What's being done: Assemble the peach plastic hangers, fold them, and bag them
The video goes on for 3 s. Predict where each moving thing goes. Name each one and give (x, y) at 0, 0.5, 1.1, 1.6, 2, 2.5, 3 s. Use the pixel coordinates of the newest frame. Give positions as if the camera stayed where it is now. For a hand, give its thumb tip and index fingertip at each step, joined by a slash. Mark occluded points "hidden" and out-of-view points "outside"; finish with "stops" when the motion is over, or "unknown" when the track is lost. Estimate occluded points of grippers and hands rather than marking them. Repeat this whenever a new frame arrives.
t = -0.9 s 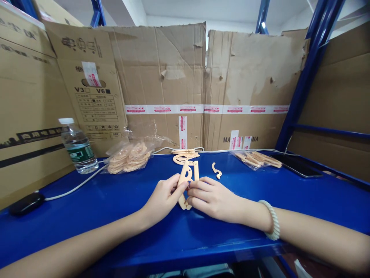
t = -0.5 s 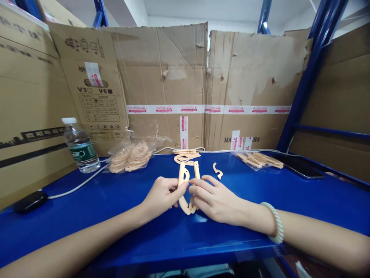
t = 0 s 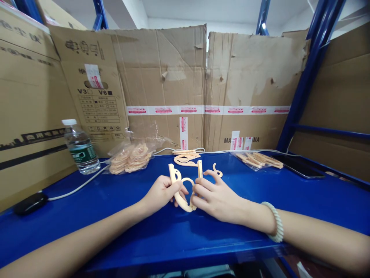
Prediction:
peach plastic hanger half with curved hook: (178, 188) (179, 184) (176, 179) (177, 179) (177, 180) (179, 179) (185, 184)
peach plastic hanger arm: (200, 179) (207, 176) (228, 154) (220, 168) (211, 172) (211, 172) hidden
left hand: (186, 183)/(187, 195) (189, 177)/(188, 183) (178, 172)/(179, 177) (179, 171)/(180, 178) (180, 171)/(180, 179) (185, 180)/(185, 179) (189, 180)/(191, 175)
right hand: (196, 198)/(196, 202) (199, 195)/(195, 196) (220, 159)/(222, 162) (211, 172)/(206, 172) (216, 171)/(210, 176) (216, 173)/(210, 170) (201, 192)/(189, 175)

